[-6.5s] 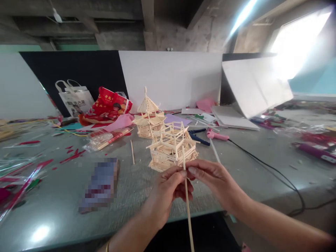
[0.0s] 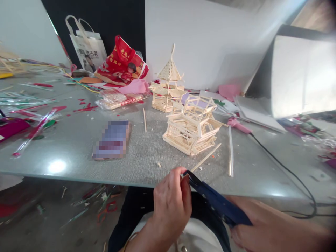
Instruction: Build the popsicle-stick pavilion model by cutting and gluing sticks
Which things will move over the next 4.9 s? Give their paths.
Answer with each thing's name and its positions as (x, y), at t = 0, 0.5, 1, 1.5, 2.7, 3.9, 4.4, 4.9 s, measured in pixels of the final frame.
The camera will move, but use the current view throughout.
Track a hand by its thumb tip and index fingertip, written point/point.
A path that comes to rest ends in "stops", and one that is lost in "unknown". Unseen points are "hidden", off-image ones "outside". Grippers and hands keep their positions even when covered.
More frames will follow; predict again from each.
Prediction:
dark blue cutting pliers: hidden hidden (229, 199) (215, 179) (220, 184) (227, 191) stops
left hand: (185, 181)/(187, 171) (188, 177)/(191, 168) (179, 171)/(179, 177) (172, 159)/(173, 163) (172, 164)/(175, 166) (182, 157)/(180, 167) (177, 165)/(179, 165) (174, 165)/(178, 166)

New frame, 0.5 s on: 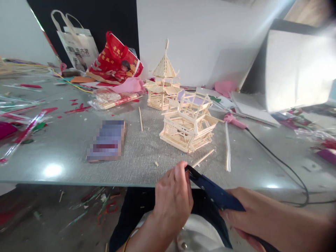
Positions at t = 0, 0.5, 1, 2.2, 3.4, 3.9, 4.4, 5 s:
dark blue cutting pliers: hidden (227, 194) (212, 175) (218, 180) (224, 186) (225, 184) (225, 184) (227, 189)
left hand: (186, 175)/(188, 165) (177, 169)/(177, 175) (169, 157)/(171, 161) (170, 162)/(173, 164) (180, 155)/(177, 165) (175, 163)/(176, 163) (171, 164)/(176, 164) (176, 160)/(173, 162)

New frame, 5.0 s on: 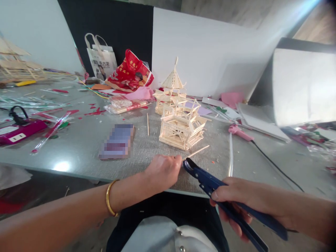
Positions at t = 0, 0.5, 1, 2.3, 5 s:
dark blue cutting pliers: (226, 198) (229, 200) (229, 200) (223, 188) (209, 114)
left hand: (178, 165)/(175, 167) (183, 165)/(178, 171) (183, 165)/(179, 171) (177, 167)/(179, 170) (176, 142)/(173, 152)
right hand: (216, 196)/(214, 207) (216, 200)/(215, 207) (217, 198)/(215, 206) (202, 183)/(218, 199) (202, 106)/(206, 112)

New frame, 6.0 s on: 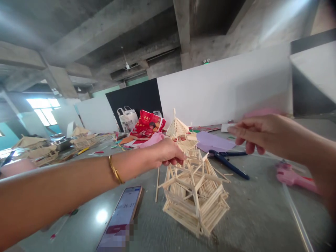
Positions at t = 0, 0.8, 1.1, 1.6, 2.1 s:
roofless hexagonal stick pavilion: (195, 195) (195, 195) (195, 195) (195, 200) (196, 207)
left hand: (188, 159)/(184, 160) (190, 155)/(188, 153) (163, 211)/(160, 210) (168, 238)/(170, 229) (168, 229)/(170, 223)
right hand: (230, 131)/(237, 141) (221, 139)/(230, 147) (216, 154)/(215, 156) unknown

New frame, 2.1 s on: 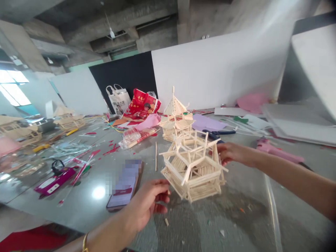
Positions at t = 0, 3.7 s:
roofless hexagonal stick pavilion: (193, 169) (196, 179)
left hand: (170, 186)/(171, 183) (180, 140)/(177, 143)

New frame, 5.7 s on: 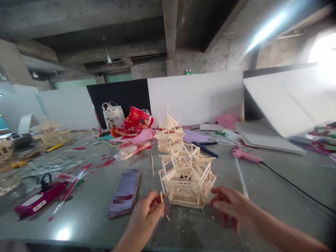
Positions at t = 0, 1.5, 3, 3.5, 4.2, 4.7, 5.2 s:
short cut wooden stick piece: (162, 200) (203, 141) hidden hidden (261, 207) hidden hidden
pink hot glue gun: (246, 155) (246, 155) (246, 155) (246, 155) (257, 143) (268, 144) (259, 154)
left hand: (167, 203)/(164, 209) (202, 149)/(194, 150) (203, 154)/(197, 154) (202, 153)/(193, 153) (280, 207)/(264, 196) (285, 173)/(288, 195) (221, 145)/(213, 151)
right hand: (211, 202)/(210, 194) (274, 170)/(270, 168) (257, 164)/(253, 159) (244, 156)/(246, 153) (259, 152)/(259, 142) (276, 157)/(269, 140) unknown

